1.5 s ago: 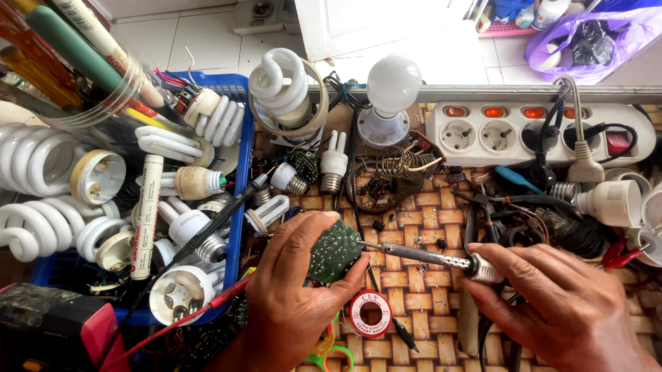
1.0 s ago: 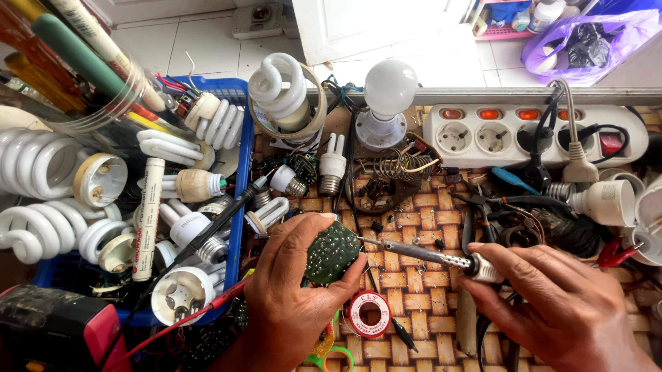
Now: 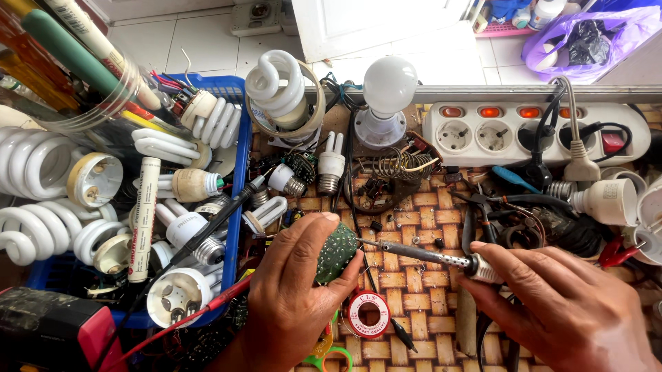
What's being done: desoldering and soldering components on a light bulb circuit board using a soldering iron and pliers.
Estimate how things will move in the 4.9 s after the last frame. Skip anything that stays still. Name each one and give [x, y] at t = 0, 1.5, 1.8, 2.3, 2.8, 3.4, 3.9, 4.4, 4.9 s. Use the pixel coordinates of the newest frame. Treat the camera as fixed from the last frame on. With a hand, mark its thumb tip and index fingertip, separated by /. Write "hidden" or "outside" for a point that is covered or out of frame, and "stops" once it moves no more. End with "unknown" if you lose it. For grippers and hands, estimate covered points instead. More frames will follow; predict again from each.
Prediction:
soldering iron: [471, 266] [474, 281] [479, 281] [481, 280] [483, 278] [480, 275] stops
right hand: [466, 278]/[482, 248] [471, 297]/[485, 259] [481, 294]/[493, 264] [480, 295]/[495, 260] [478, 299]/[495, 258] [475, 294]/[494, 255] [469, 294]/[491, 252] [471, 291]/[488, 261] [471, 286]/[484, 251]

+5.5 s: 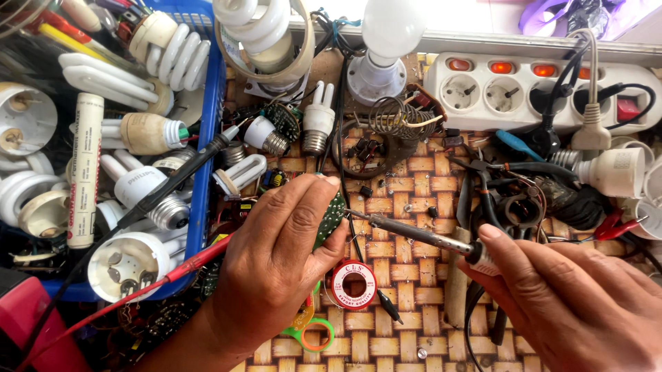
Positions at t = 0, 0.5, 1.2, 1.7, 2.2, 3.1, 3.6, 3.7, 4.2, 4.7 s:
round green circuit board with teal capacitor: [331, 217] [331, 216] [326, 216] [382, 245] [386, 255] [371, 261] [363, 267] [358, 273] [353, 268] [349, 267]
soldering iron: [475, 252] [471, 253] [461, 246] [435, 240] stops
black-handled needle-nose pliers: [487, 168] [487, 168] [487, 168] [487, 168] [487, 168] [584, 175] outside [618, 168] [438, 243] [428, 246]
left hand: [344, 217]/[332, 184] [343, 214]/[331, 184] [355, 225]/[322, 176] [403, 270]/[397, 209] [362, 240]/[398, 219] [364, 234]/[391, 248] [361, 230]/[390, 259] [363, 237]/[387, 263] [357, 229]/[375, 268] [357, 231]/[362, 275]
right hand: [475, 262]/[490, 228] [468, 269]/[487, 232] [456, 266]/[478, 239] [542, 192]/[553, 159] [561, 194]/[532, 149] [594, 189]/[607, 203] outside [639, 184]/[608, 213] [446, 255]/[464, 241] [436, 251]/[444, 234]

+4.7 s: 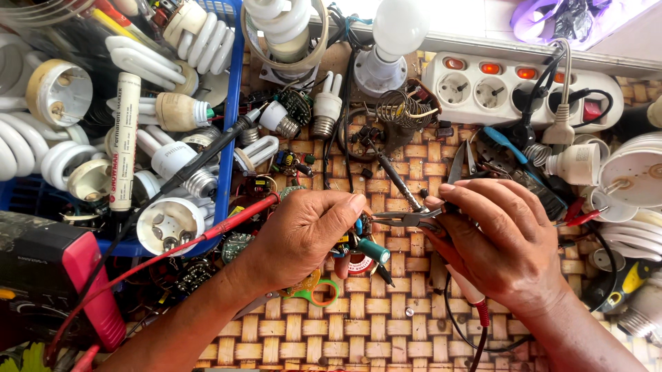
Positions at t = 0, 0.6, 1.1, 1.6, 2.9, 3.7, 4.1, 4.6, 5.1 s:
round green circuit board with teal capacitor: [355, 234] [354, 234] [353, 235] [357, 242] [350, 217] [337, 206] [321, 235] [299, 244] [296, 250]
black-handled needle-nose pliers: [420, 219] [418, 217] [417, 220] [415, 224] [483, 169] [457, 157] stops
left hand: [363, 203]/[365, 242] [362, 201]/[364, 241] [362, 202]/[341, 242] [364, 213]/[344, 251] [347, 190]/[374, 211] [335, 189]/[334, 192] [319, 210]/[315, 201] [295, 220]/[294, 209] [294, 230]/[294, 218]
right hand: [427, 223]/[434, 209] [424, 222]/[433, 208] [425, 225]/[429, 209] [427, 230]/[436, 223] [480, 175]/[499, 189] [433, 204]/[444, 194] [352, 260]/[351, 240] [338, 247]/[339, 228] [332, 238]/[336, 218]

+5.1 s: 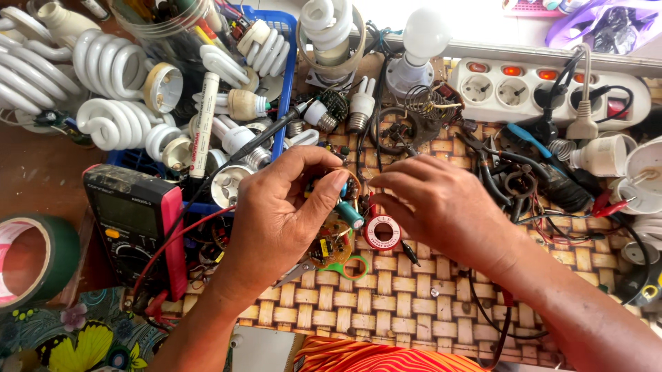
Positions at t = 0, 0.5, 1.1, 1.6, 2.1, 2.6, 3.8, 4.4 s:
round green circuit board with teal capacitor: [341, 196] [354, 192] [373, 152] [367, 154] [364, 168] [362, 181] [336, 192] [309, 184]
left hand: [342, 178]/[341, 172] [339, 163]/[341, 154] [359, 125]/[358, 118] [356, 129]/[354, 122] [355, 146]/[353, 144] [355, 158]/[355, 155] [317, 168]/[322, 158] [280, 157]/[290, 150]
right hand: [368, 203]/[372, 188] [443, 156]/[442, 147] [475, 151]/[474, 140] [464, 155]/[467, 148] [410, 185]/[415, 180] [363, 218]/[374, 210] [343, 200]/[355, 203] [350, 188]/[349, 191]

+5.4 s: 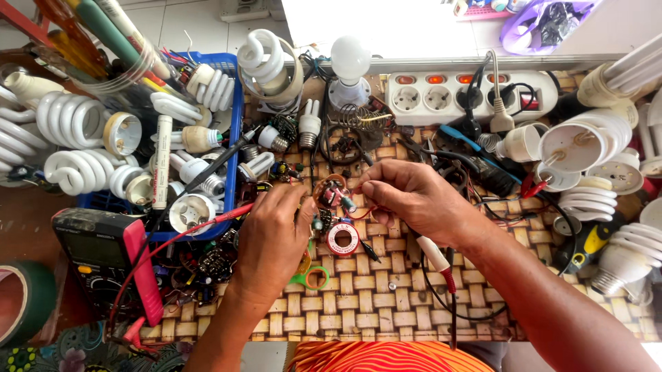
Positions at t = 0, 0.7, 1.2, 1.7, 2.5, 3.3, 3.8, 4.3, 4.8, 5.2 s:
soldering iron: [429, 251] [429, 251] [429, 251] [429, 251] [429, 251] [429, 251] [429, 251] [429, 251] [429, 251] [404, 202]
small dark circuit board with red wires: [332, 194] [342, 217] [336, 204] [341, 201] [341, 200] [348, 197] [357, 207] [354, 209] [320, 170] [310, 160]
left hand: [314, 205]/[310, 197] [340, 211]/[343, 186] [332, 191]/[335, 177] [338, 194]/[346, 178] [357, 178]/[357, 186] [356, 177]/[361, 185] [353, 182]/[365, 192] [384, 221]/[375, 203] [352, 171]/[341, 166] [307, 140]/[315, 146]
right hand: [370, 185]/[364, 190] [364, 201]/[356, 210] [365, 198]/[362, 181] [383, 172]/[371, 171] [389, 177]/[384, 177] [414, 149]/[405, 153] [409, 161]/[405, 155] [414, 157]/[407, 163] [419, 163]/[422, 163] [397, 212]/[413, 194]

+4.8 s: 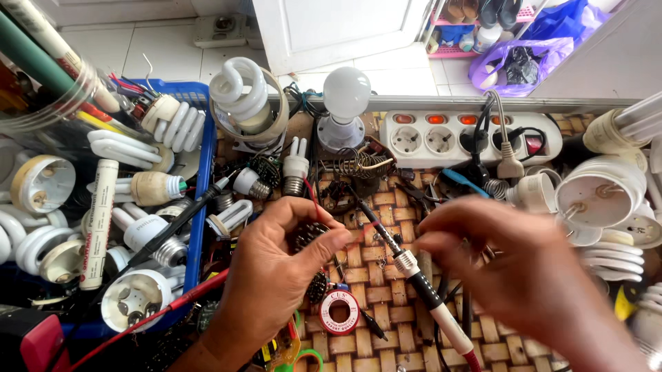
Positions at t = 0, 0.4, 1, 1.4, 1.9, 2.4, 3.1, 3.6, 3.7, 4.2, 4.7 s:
soldering iron: [408, 266] [409, 267] [435, 262] [440, 252] [444, 256] [453, 248] [445, 254] [444, 252] [444, 251] [432, 256] [428, 258]
small dark circuit board with red wires: [310, 238] [297, 227] [289, 217] [297, 228] [298, 225] [284, 216] [309, 232] [311, 234] [311, 235] [319, 245] [315, 250]
left hand: [351, 240]/[336, 233] [295, 203]/[304, 209] [283, 186]/[293, 193] [294, 192]/[302, 205] [294, 196]/[310, 201] [279, 193]/[284, 180] [331, 249]/[326, 201] [337, 249]/[330, 202] [339, 250]/[332, 203] [329, 225]/[338, 215] [320, 221]/[321, 230]
right hand: [436, 233]/[439, 232] [398, 278]/[415, 255] [428, 269]/[430, 238] [426, 265]/[433, 235] [433, 264]/[440, 234] [448, 255]/[458, 230] [439, 263]/[442, 234] [437, 262]/[440, 231] [437, 263]/[440, 232] [428, 271]/[425, 237] [423, 277]/[421, 240]

